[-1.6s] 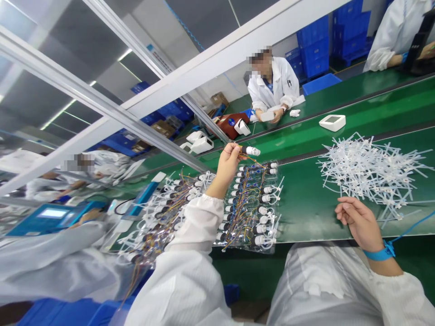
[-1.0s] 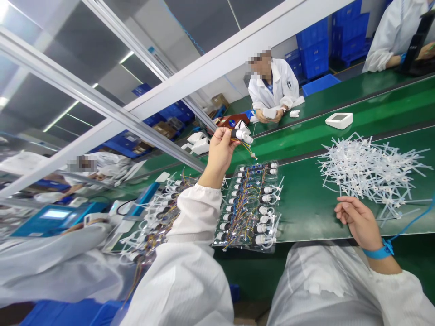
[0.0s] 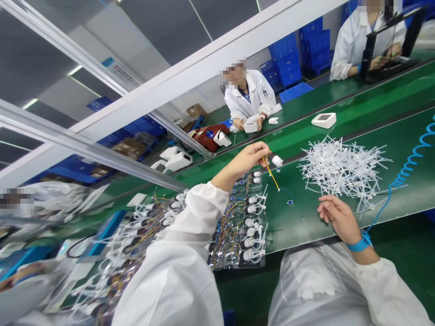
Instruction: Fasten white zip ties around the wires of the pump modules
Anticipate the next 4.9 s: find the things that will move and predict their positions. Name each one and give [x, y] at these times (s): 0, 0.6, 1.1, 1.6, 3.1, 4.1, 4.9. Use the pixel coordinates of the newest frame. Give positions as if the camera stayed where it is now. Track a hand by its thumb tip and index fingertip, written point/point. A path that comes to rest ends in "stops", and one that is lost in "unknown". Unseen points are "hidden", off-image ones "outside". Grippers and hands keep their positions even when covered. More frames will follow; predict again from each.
black and white pump module with wires: [275, 158] [286, 182] [284, 168] [316, 180] [319, 214] [318, 216] [314, 216]
black and white pump module with wires: [278, 163] [298, 197] stops
left hand: [274, 150]/[268, 154] [283, 175]/[276, 177] [277, 162]/[269, 164] [305, 165]/[293, 171] [285, 220]/[292, 226] [316, 228]/[323, 219] [313, 222]/[316, 213]
right hand: [323, 202]/[319, 201] [324, 201]/[318, 201] [323, 202]/[317, 202] [324, 202]/[313, 203] [314, 215]/[312, 212] [313, 224]/[311, 216] [315, 221]/[309, 207]

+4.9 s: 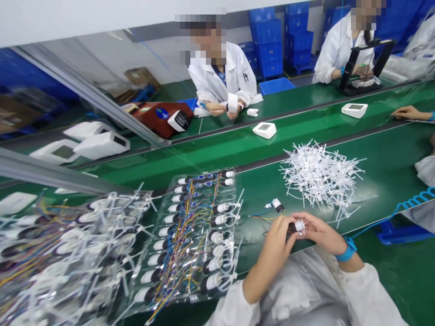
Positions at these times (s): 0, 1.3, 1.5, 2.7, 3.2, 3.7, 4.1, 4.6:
black and white pump module with wires: [296, 227] [285, 227] [276, 224] [283, 224] [283, 225] [282, 223] [282, 224] [284, 227]
white zip tie with branched tube-like ends: hidden hidden hidden [310, 166] [311, 162] [297, 204] [290, 212] [293, 215]
left hand: [294, 233]/[298, 224] [292, 229]/[289, 224] [285, 225]/[284, 222] [290, 228]/[287, 220] [291, 229]/[287, 221] [290, 226]/[287, 219] [292, 226]/[288, 220] [293, 230]/[290, 226]
right hand: [298, 234]/[291, 216] [301, 230]/[293, 213] [297, 227]/[289, 217] [311, 167]/[308, 166] [310, 160]/[310, 158] [300, 200]/[299, 201] [293, 210]/[292, 211] [294, 211]/[290, 212]

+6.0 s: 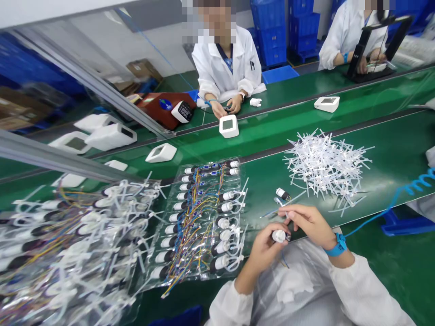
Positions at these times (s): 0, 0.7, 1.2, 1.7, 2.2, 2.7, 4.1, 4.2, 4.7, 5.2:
black and white pump module with wires: [278, 236] [269, 217] [276, 219] [280, 220] [263, 214] [265, 221] [297, 218] stops
white zip tie with branched tube-like ends: [280, 209] [289, 206] [291, 202] [295, 204] [293, 205] [306, 199] [312, 201] [313, 200] [319, 210] [319, 208]
left hand: [288, 239]/[286, 234] [275, 216]/[270, 203] [283, 220]/[278, 206] [288, 222]/[286, 216] [272, 212]/[270, 209] [274, 221]/[271, 214] [306, 220]/[302, 216] [306, 221]/[303, 216] [304, 221]/[300, 217] [305, 220]/[304, 215]
right hand: [287, 213]/[277, 210] [294, 207]/[288, 205] [295, 209]/[291, 198] [295, 210]/[296, 203] [296, 210]/[295, 207] [304, 206]/[303, 200] [303, 207]/[303, 208] [303, 208]/[303, 210] [303, 213]/[305, 212] [303, 213]/[306, 211]

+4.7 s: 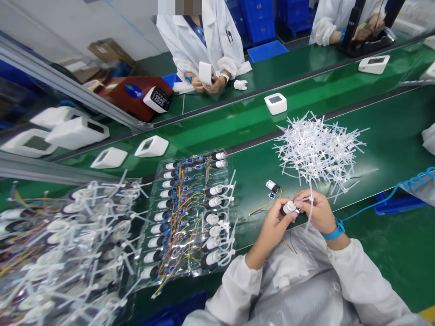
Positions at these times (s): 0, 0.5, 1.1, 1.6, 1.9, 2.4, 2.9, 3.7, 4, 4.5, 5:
black and white pump module with wires: [288, 207] [287, 208] [284, 199] [288, 201] [289, 203] [290, 203] [289, 204] [287, 203] [287, 204] [287, 202] [280, 196]
white zip tie with branched tube-like ends: [311, 199] [310, 198] [311, 192] [311, 194] [311, 196] [311, 196] [311, 197] [308, 196] [307, 198] [307, 195] [295, 183]
left hand: [296, 212]/[292, 208] [296, 211]/[295, 205] [291, 201]/[289, 192] [293, 204]/[296, 198] [294, 206]/[297, 201] [295, 206]/[298, 202] [294, 205]/[295, 203] [293, 204]/[294, 205] [293, 204]/[294, 208] [291, 203]/[292, 203] [284, 198]/[279, 187]
right hand: [294, 203]/[296, 202] [295, 203]/[297, 201] [297, 196]/[299, 196] [296, 199]/[299, 193] [297, 201]/[299, 196] [297, 201]/[299, 197] [297, 201]/[298, 198] [295, 200]/[294, 202] [296, 201]/[293, 203] [293, 199]/[291, 198] [304, 190]/[300, 179]

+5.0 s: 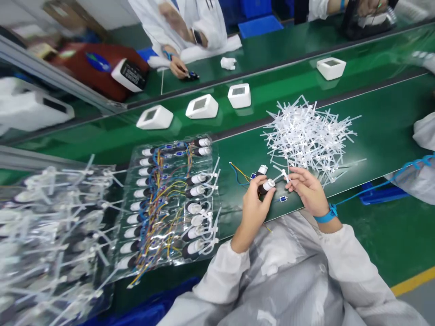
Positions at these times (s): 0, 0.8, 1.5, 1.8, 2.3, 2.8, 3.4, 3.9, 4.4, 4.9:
left hand: [271, 188]/[266, 177] [281, 200]/[283, 195] [275, 195]/[277, 190] stops
right hand: [291, 181]/[289, 170] [285, 187]/[282, 183] [283, 188]/[288, 175] [282, 187]/[285, 174] [284, 180]/[288, 185] [279, 189]/[286, 190] [278, 189]/[288, 188] [278, 190]/[283, 184] stops

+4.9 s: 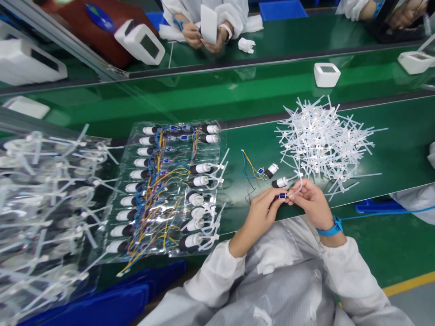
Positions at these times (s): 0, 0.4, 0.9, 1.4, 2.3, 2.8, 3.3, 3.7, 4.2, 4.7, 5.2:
black and white pump module with wires: [280, 183] [280, 183] [280, 183] [280, 183] [281, 180] [279, 178] [279, 181] [282, 183] [287, 202] [292, 225] [143, 150]
white zip tie with branched tube-like ends: [300, 176] [300, 176] [300, 177] [301, 178] [301, 175] [299, 174] [300, 178] [299, 179] [302, 193] [305, 208] [190, 135]
left hand: [283, 197]/[288, 195] [283, 198]/[288, 195] [282, 197]/[287, 193] [283, 199]/[286, 197] [284, 199]/[283, 196] [284, 198]/[284, 198] [283, 198]/[285, 201] [284, 196]/[282, 183] [291, 194]/[289, 182] [295, 230]/[303, 227] [135, 167]/[171, 151]
right hand: [289, 194]/[294, 191] [288, 195]/[294, 191] [286, 195]/[288, 187] [287, 200]/[289, 200] [288, 193]/[288, 195] [287, 195]/[287, 192] [286, 196]/[286, 199] [291, 188]/[291, 191] [294, 192]/[291, 188] [321, 207]/[312, 212] [317, 197]/[309, 202]

